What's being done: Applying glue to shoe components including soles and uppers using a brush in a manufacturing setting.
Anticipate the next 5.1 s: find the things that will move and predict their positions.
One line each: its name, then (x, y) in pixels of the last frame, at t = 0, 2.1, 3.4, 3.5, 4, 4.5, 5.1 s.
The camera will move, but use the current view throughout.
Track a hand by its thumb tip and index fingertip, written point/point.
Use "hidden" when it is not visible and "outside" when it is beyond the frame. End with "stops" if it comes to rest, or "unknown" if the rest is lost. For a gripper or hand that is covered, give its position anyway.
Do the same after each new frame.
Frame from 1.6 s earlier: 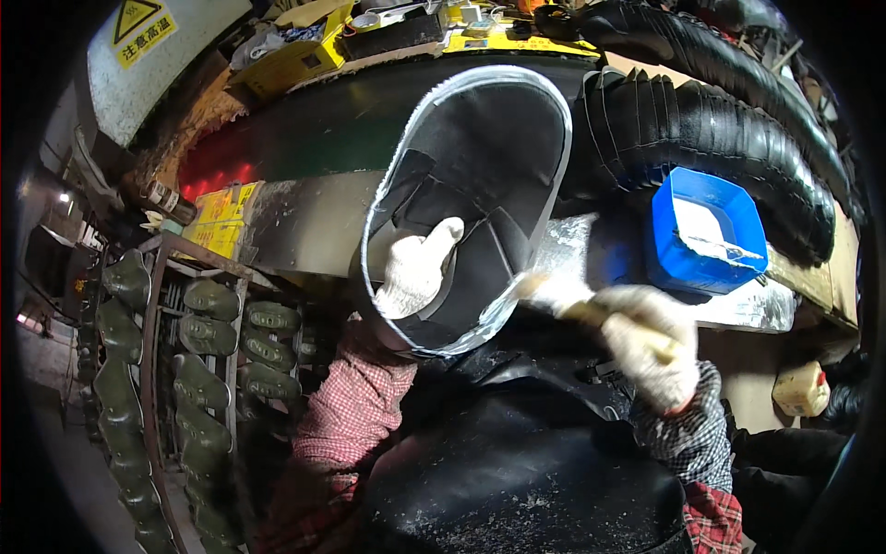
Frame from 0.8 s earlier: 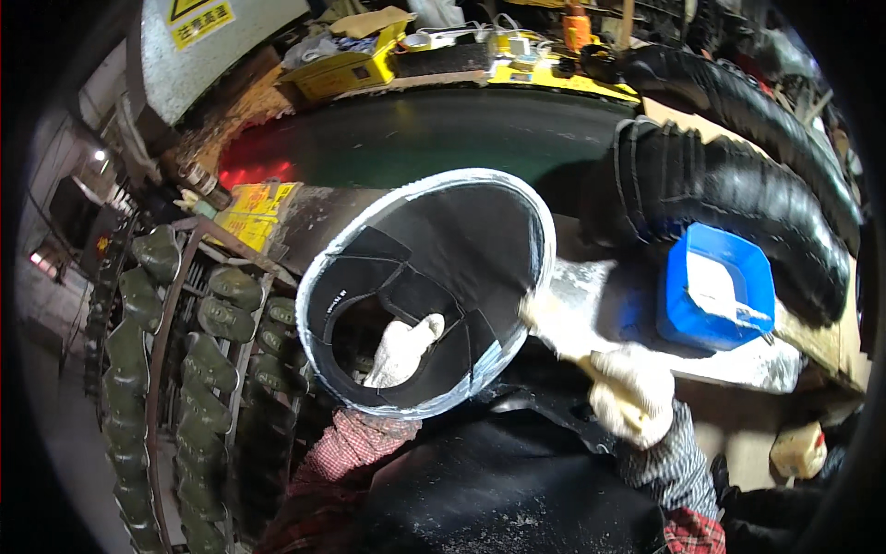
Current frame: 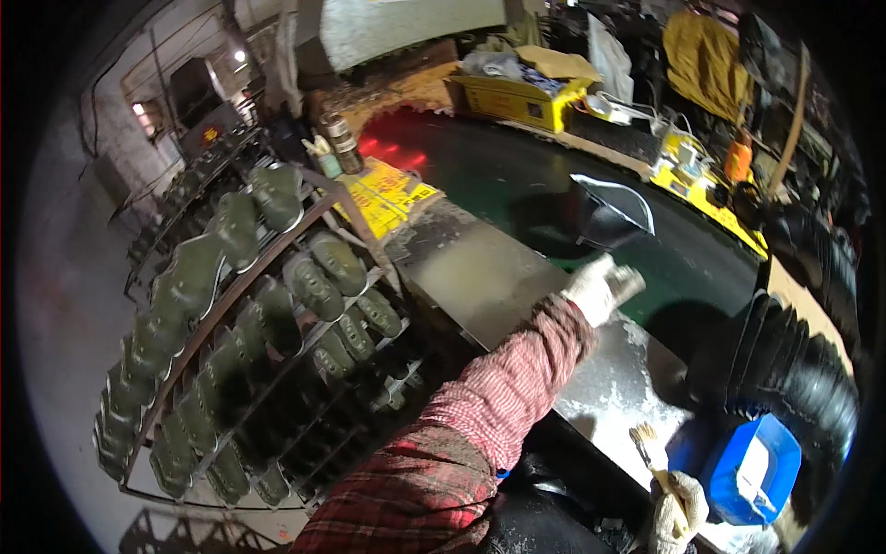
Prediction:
wooden glue brush: (659, 468) (588, 507) (631, 396) (651, 371) (591, 454) (574, 500) (659, 388)
green shoe last with white insole: hidden (119, 424) (568, 421) (562, 417) (567, 421) (568, 430) (552, 421)
left hand: (613, 254)/(628, 257) (123, 436)/(123, 415) (499, 409)/(547, 455) (496, 413)/(543, 451) (504, 419)/(550, 450) (525, 410)/(565, 433) (496, 412)/(538, 450)
right hand: (668, 495)/(677, 476) (589, 527)/(599, 510) (629, 412)/(636, 393) (655, 377)/(655, 368) (592, 464)/(599, 454) (581, 514)/(585, 507) (664, 415)/(667, 398)

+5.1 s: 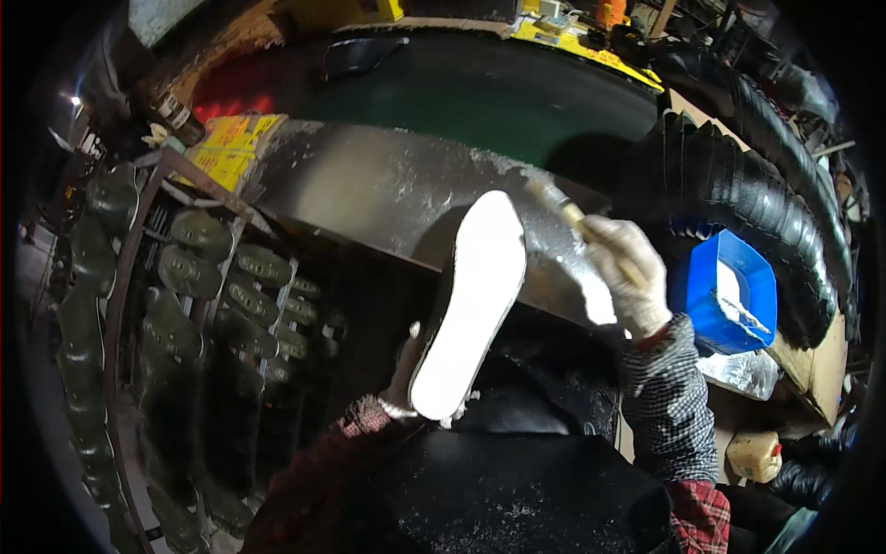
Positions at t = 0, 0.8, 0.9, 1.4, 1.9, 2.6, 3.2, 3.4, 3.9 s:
wooden glue brush: (579, 222) (700, 330) (729, 343) (774, 306) (775, 338) (581, 236) (473, 311) (510, 410) (718, 262)
green shoe last with white insole: (468, 305) (401, 103) (348, 56) stops
black shoe upper: hidden (644, 174) (644, 174) (609, 194) (455, 240) (486, 289) (514, 224) (517, 223) (495, 236)
left hand: (407, 321)/(472, 342) (395, 141)/(411, 130) (515, 130)/(520, 130) (581, 145)/(598, 156) (468, 233)/(491, 239) (477, 315)/(482, 315) (515, 303)/(519, 296) (491, 261)/(495, 253) (501, 269)/(481, 267)
right hand: (598, 251)/(592, 230) (717, 373)/(721, 351) (746, 389)/(746, 366) (784, 316)/(783, 310) (772, 329)/(774, 326) (604, 268)/(609, 230) (466, 355)/(472, 296) (524, 444)/(514, 408) (733, 293)/(738, 270)

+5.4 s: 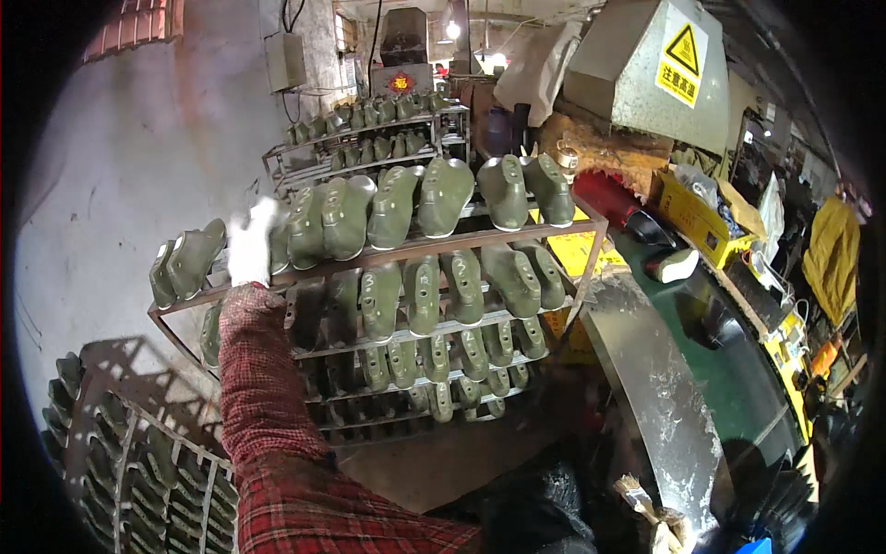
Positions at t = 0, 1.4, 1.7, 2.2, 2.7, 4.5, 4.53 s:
wooden glue brush: (648, 512) hidden (711, 485) (731, 463) (658, 548) hidden hidden
green shoe last with white insole: (274, 238) (567, 444) (579, 487) (577, 503) (597, 486) (678, 271) (678, 271)
black shoe upper: hidden (765, 488) hidden hidden hidden (745, 488) (744, 479)
left hand: (267, 206)/(245, 213) (602, 452)/(608, 508) (602, 462)/(619, 507) (601, 472)/(615, 511) (617, 464)/(636, 502) (750, 462)/(741, 463) (742, 451)/(735, 453)

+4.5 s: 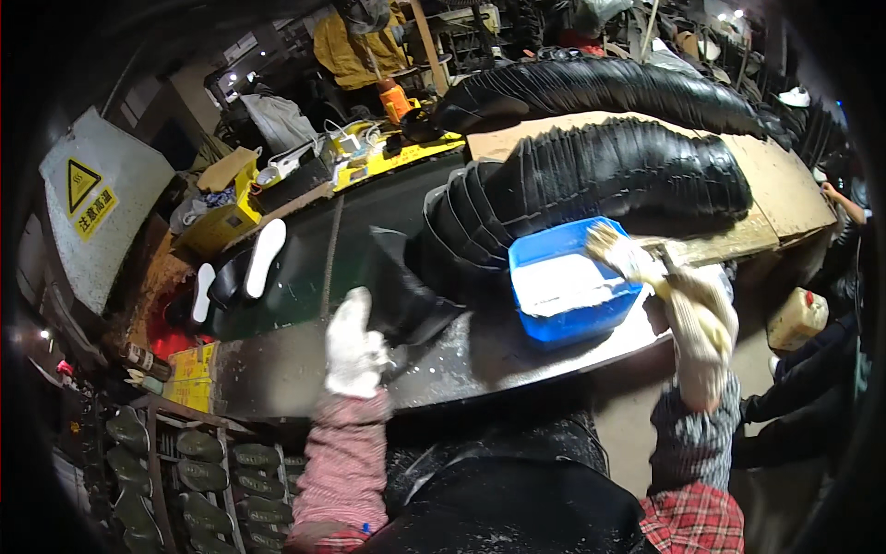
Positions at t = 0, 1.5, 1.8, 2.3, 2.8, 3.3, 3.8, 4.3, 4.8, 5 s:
wooden glue brush: (653, 281) (390, 321) (294, 478) (463, 368) (474, 400) (437, 399) (388, 427) (378, 478) (523, 321) (691, 292)
black shoe upper: (408, 291) (353, 414) (347, 377) (342, 393) (325, 351) (249, 293) stops
green shoe last with white insole: hidden hidden hidden hidden hidden hidden hidden hidden outside (237, 462)
left hand: (360, 304)/(368, 307) (362, 431)/(364, 416) (372, 418)/(374, 400) (361, 420)/(357, 410) (335, 375)/(345, 374) (215, 407)/(213, 395) unknown
right hand: (662, 300)/(657, 287) (394, 323)/(395, 309) (311, 501)/(289, 469) (497, 356)/(485, 352) (498, 403)/(489, 387) (462, 401)/(454, 382) (404, 407)/(399, 446) (386, 478)/(391, 464) (549, 326)/(537, 311) (703, 235)/(695, 222)

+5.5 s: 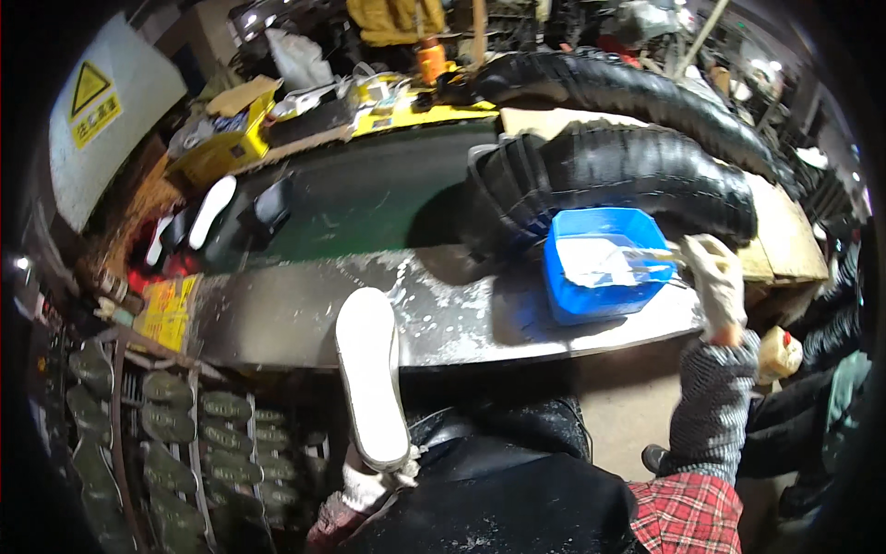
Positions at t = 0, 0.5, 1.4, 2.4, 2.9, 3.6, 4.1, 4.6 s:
wooden glue brush: (662, 255) (409, 279) (427, 435) (420, 368) (536, 370) (467, 326) (514, 316) (397, 293)
green shoe last with white insole: (371, 377) (393, 381) (409, 364) (339, 317) (293, 198) stops
black shoe upper: hidden hidden hidden (478, 191) (497, 204) (281, 302) (288, 307) (340, 364)
left hand: (343, 432)/(399, 433) (340, 411)/(407, 417) (345, 402)/(397, 400) (299, 347)/(340, 349) (470, 233)/(470, 240) (263, 307)/(255, 283) (245, 311)/(243, 293) (378, 385)/(384, 368)
right hand: (687, 241)/(680, 249) (417, 273)/(413, 271) (443, 422)/(440, 415) (441, 401)/(421, 381) (550, 398)/(546, 376) (472, 352)/(458, 331) (527, 333)/(522, 307) (428, 306)/(428, 273)

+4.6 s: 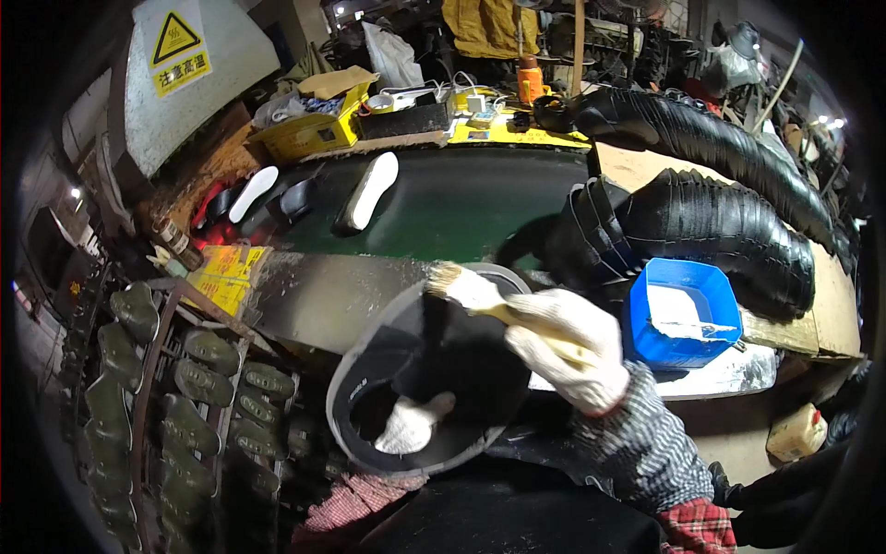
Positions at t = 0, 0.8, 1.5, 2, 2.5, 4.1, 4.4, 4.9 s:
wooden glue brush: (505, 312) (393, 414) (527, 469) (651, 330) (540, 380) (402, 424) (376, 471) (506, 442)
black shoe upper: (429, 371) (458, 313) (482, 354) (459, 376) (479, 404) (358, 211) stops
left hand: (449, 396)/(457, 379) (466, 348)/(479, 352) (475, 371)/(477, 351) (464, 397)/(473, 397) (478, 410)/(483, 398) unknown
right hand: (534, 330)/(540, 298) (407, 442)/(399, 406) (566, 447)/(560, 438) (655, 362)/(656, 344) (564, 410)/(572, 365) (410, 432)/(404, 407) (379, 482)/(385, 459) (497, 453)/(500, 428)

